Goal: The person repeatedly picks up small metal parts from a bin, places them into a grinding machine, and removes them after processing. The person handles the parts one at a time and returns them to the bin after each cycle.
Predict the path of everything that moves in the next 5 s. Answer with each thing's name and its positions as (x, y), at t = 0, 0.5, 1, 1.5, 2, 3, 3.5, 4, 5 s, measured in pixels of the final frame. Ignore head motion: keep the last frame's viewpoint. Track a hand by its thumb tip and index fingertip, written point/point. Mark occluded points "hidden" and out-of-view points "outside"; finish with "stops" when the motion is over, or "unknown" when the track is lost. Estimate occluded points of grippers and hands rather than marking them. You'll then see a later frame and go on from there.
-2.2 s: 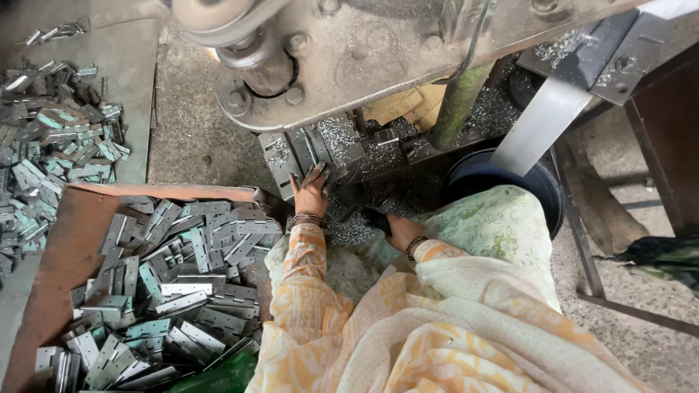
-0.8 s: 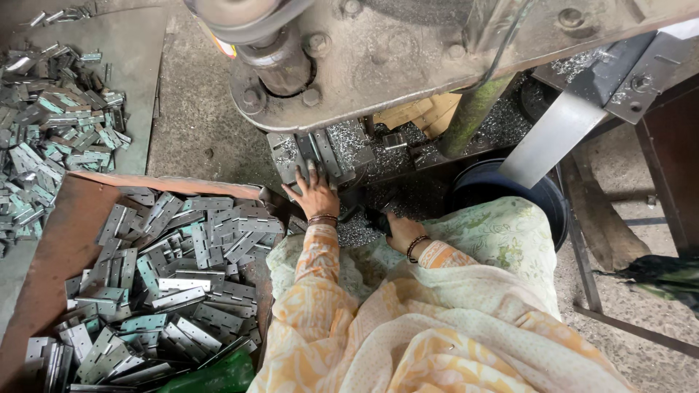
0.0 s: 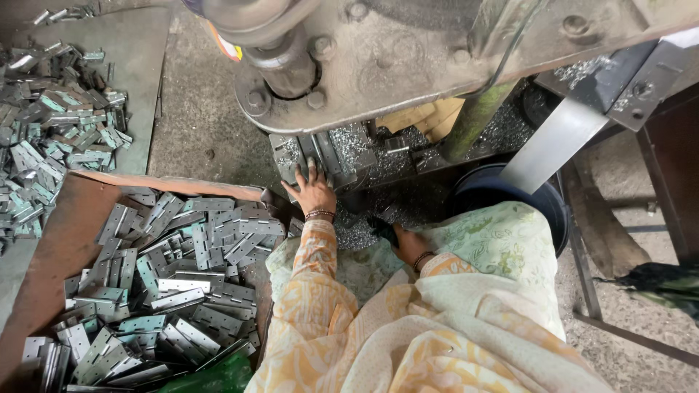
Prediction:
steel butt hinge: (317, 153) (309, 149) (312, 145) (306, 145) (306, 142) (319, 181) (339, 166) (330, 162) (322, 162)
left hand: (328, 183)/(321, 168) (314, 170)/(312, 155) (320, 175)/(315, 158) (311, 161)/(307, 145) (311, 164)/(307, 148) (316, 190)/(313, 181) (306, 176)/(305, 164) (333, 205)/(330, 185) (334, 193)/(327, 181)
right hand: (393, 245)/(395, 229) (389, 243)/(389, 227) (389, 238)/(392, 223) (391, 243)/(393, 222) (387, 239)/(390, 223) (375, 229)/(382, 207) (363, 171)/(368, 159) (349, 196)/(337, 182) (396, 241)/(392, 220)

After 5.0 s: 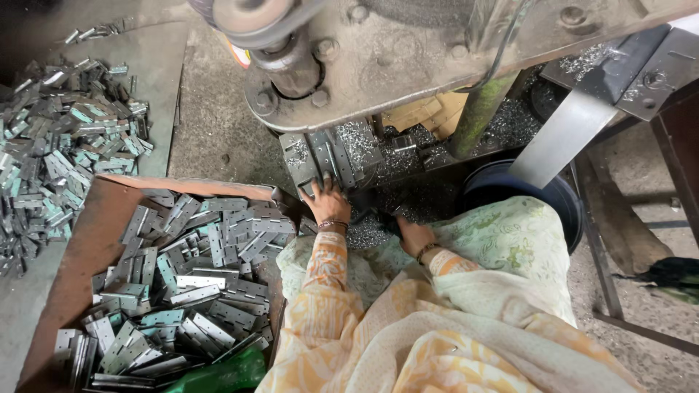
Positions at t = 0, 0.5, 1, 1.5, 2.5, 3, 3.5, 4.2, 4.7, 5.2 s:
steel butt hinge: (330, 162) (329, 157) (328, 157) (327, 154) (326, 150) (324, 150) (321, 149) hidden hidden hidden
machine lever with dark wrapped grip: (389, 224) (389, 223) (389, 222) (385, 219) (383, 220) (388, 225) (388, 226) (388, 231) (374, 231) (372, 226)
left hand: (342, 192)/(335, 180) (342, 192)/(334, 181) (339, 188)/(333, 177) (338, 184)/(330, 178) (336, 176)/(328, 163) (334, 175)/(326, 160) (327, 165)/(321, 153) (260, 218)/(249, 206) (258, 255)/(245, 245) (273, 211)/(275, 207)
right hand: (404, 239)/(400, 218) (403, 240)/(400, 219) (406, 237)/(402, 222) (399, 235)/(398, 216) (397, 236)/(395, 216) (401, 242)/(399, 220) (401, 243)/(398, 218) (399, 245)/(398, 217) (393, 245)/(391, 216) (390, 241)/(389, 211)

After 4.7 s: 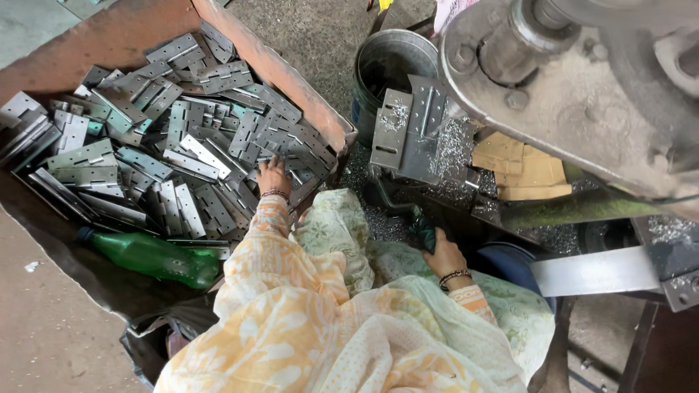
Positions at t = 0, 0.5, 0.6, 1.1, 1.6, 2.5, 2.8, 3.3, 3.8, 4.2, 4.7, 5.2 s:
steel butt hinge: hidden (314, 134) (315, 135) (286, 159) (307, 151) (422, 144) (424, 144) (428, 143) (429, 137) (425, 140) (428, 141) (424, 128)
left hand: (288, 176)/(283, 159) (327, 147)/(329, 144) (326, 148)/(330, 145) (285, 180)/(273, 159) (306, 154)/(290, 132) (406, 184)/(413, 163) (406, 178)/(412, 164) (417, 181)/(417, 165) (415, 179)/(416, 162) (415, 177)/(416, 161) (418, 175)/(418, 157) (417, 156)/(416, 140)

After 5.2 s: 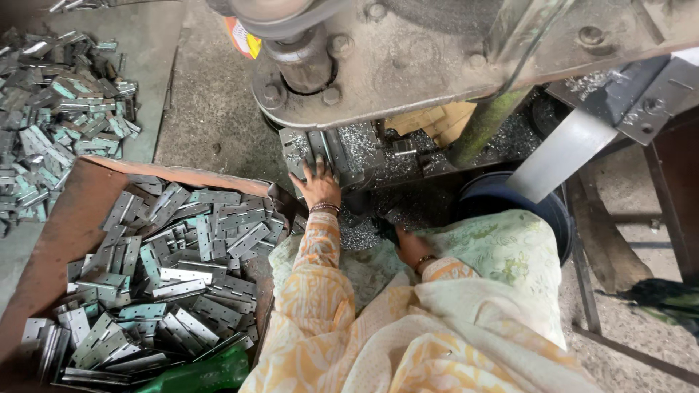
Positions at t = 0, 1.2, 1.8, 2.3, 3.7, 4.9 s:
steel butt hinge: (325, 152) (327, 149) (324, 152) (329, 160) (341, 172) (335, 165)
left hand: (335, 177)/(328, 164) (336, 172)/(328, 159) (332, 165)/(326, 157) (341, 191)/(332, 176) (317, 184)/(303, 161) (345, 195)/(337, 180)
right hand: (398, 244)/(398, 226) (403, 243)/(402, 227) (405, 251)/(405, 235) (400, 242)/(397, 226) (365, 187)/(358, 174) (399, 254)/(402, 234)

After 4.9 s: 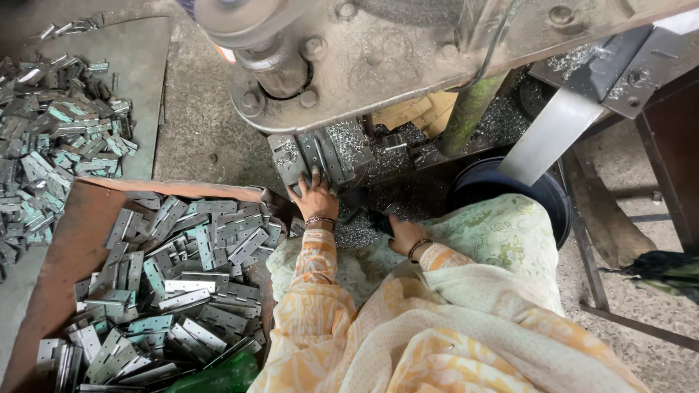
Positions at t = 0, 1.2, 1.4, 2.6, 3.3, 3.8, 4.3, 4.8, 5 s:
steel butt hinge: (320, 158) (315, 152) (317, 152) (313, 143) (305, 139) hidden hidden hidden hidden
steel butt hinge: hidden hidden hidden hidden hidden (247, 245) (238, 246) (237, 260) (232, 261)
left hand: (333, 188)/(324, 173) (329, 177)/(320, 163) (330, 183)/(320, 168) (325, 170)/(316, 155) (322, 163)/(311, 147) (251, 254)/(236, 245) (247, 260)/(244, 246) (249, 267)/(234, 265) (230, 264)/(230, 259)

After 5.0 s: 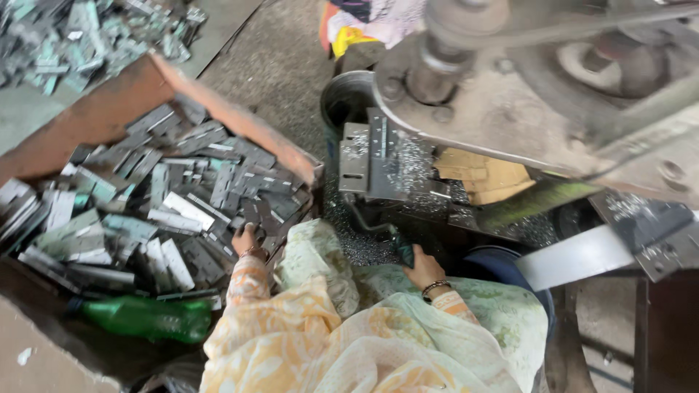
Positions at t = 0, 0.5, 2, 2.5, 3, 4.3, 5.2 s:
steel butt hinge: (251, 216) (383, 170) (383, 164) (381, 161) (381, 155) (381, 153) (378, 146)
left hand: (250, 217)/(249, 213) (380, 208)/(384, 185) (377, 196)/(384, 187) (381, 194)/(384, 187) (380, 184)/(382, 181) (378, 178)/(380, 163) (379, 166)/(378, 152)

